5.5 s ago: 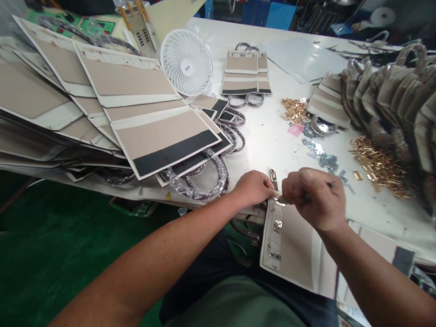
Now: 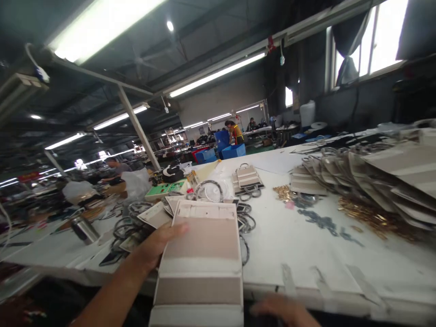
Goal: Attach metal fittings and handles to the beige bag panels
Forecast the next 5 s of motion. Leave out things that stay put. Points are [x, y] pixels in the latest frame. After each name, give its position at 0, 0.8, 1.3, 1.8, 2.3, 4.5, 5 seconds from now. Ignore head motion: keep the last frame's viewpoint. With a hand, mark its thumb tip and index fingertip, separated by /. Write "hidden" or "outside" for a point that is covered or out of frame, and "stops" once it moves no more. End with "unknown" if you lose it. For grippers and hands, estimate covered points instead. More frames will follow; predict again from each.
beige and burgundy bag panel with handles: [201, 272] [271, 305] [267, 298] [264, 291] [263, 290] hidden hidden
left hand: [189, 228]/[197, 225] [295, 278]/[308, 261] [299, 273]/[295, 254] [295, 266]/[300, 262] [304, 278]/[299, 258] unknown
right hand: [258, 320]/[250, 297] [329, 317]/outside [332, 288]/[322, 275] [314, 267]/[306, 258] [312, 266]/[305, 258] unknown

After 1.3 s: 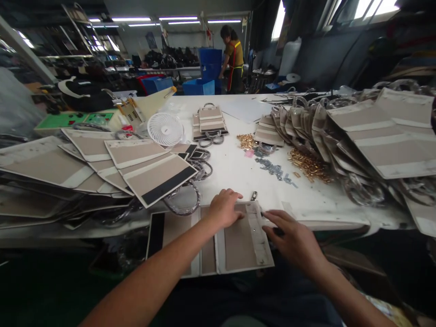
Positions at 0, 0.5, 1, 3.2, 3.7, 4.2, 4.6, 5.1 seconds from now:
metal hand tool: hidden [264, 214] [261, 212] hidden hidden [248, 199] [253, 200] [265, 194]
right hand: [269, 228]/[263, 217] [257, 210]/[252, 203] [256, 210]/[251, 203] unknown

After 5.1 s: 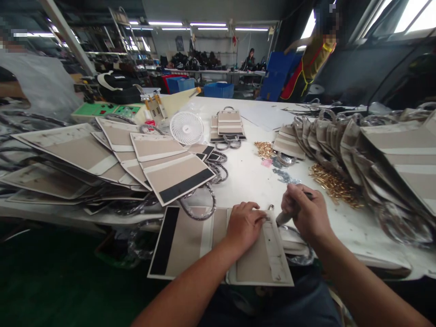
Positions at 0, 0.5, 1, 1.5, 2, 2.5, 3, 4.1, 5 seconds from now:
beige and burgundy bag panel with handles: [219, 245] [221, 248] [227, 254] [228, 256] [228, 255] [229, 253] [231, 254] [232, 248] [229, 250]
metal hand tool: [292, 210] [279, 209] [282, 206] [265, 200] [277, 203] [289, 198] [280, 222] [291, 232] [288, 237]
left hand: [264, 220]/[267, 217] [262, 219]/[264, 212] [265, 214]/[256, 213] [265, 212]/[259, 212] [266, 213]/[260, 215] [267, 212]/[261, 214] [269, 212]/[261, 214] [286, 295]/[286, 251] [285, 297]/[286, 252]
right hand: [288, 188]/[291, 201] [272, 198]/[277, 215] [274, 188]/[276, 205] [250, 200]/[263, 213] [274, 188]/[280, 206] [292, 182]/[294, 199] [274, 227]/[272, 224] [288, 241]/[283, 236] [287, 244]/[281, 241]

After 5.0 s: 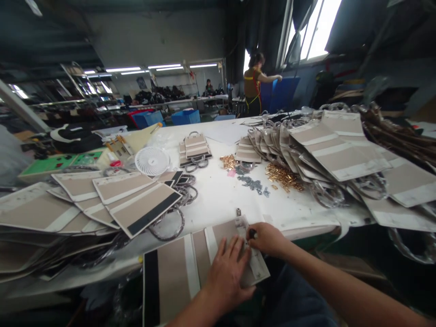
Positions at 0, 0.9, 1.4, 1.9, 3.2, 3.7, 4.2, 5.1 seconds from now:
metal hand tool: [253, 234] hidden hidden [253, 224] [255, 231] [255, 229] [240, 225] [251, 238]

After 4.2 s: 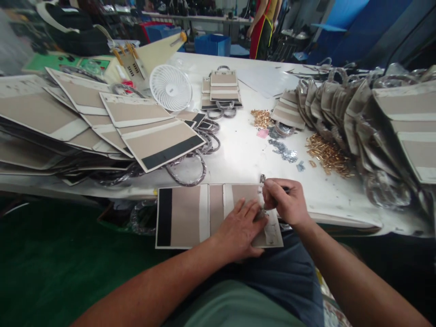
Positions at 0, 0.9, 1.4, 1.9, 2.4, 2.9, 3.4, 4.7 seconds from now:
beige and burgundy bag panel with handles: [218, 215] [216, 218] [213, 235] [254, 310] [283, 289] [273, 260] [271, 261] [257, 231]
metal hand tool: [278, 194] [289, 213] [308, 220] [340, 233] [401, 257] [370, 221] [338, 205] [301, 227]
left hand: [263, 252]/[268, 219] [260, 253]/[267, 218] [248, 220]/[250, 194] [181, 279]/[250, 251] [223, 249]/[260, 244] [223, 222]/[240, 217] [228, 225]/[242, 217] [244, 208]/[241, 206]
right hand: [266, 182]/[272, 205] [286, 195]/[288, 219] unknown

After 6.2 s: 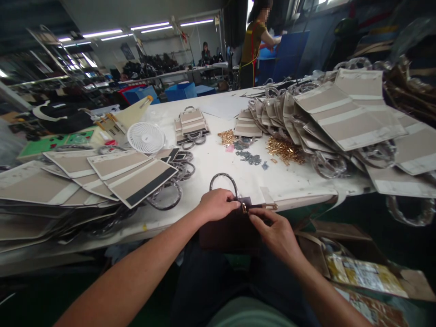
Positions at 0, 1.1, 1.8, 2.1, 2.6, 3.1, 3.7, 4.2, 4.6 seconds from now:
beige and burgundy bag panel with handles: [228, 229] [226, 248] [222, 250] [220, 251] [227, 249] [228, 253] [227, 254] [228, 243] [232, 236]
metal hand tool: [267, 223] hidden hidden hidden [273, 264] [267, 266] [260, 268] [278, 254] [268, 245]
left hand: [239, 204]/[232, 208] [236, 231]/[232, 236] [233, 232]/[233, 234] [231, 232]/[231, 233] [234, 225]/[230, 227] [239, 231]/[240, 232] [238, 232]/[237, 233] [239, 216]/[236, 216] [218, 224]/[231, 202]
right hand: [252, 213]/[249, 210] [242, 228]/[246, 236] [239, 229]/[245, 246] [236, 230]/[241, 248] [243, 216]/[243, 238] [241, 228]/[245, 237] [248, 230]/[248, 249] [250, 208]/[255, 225] [249, 204]/[254, 221]

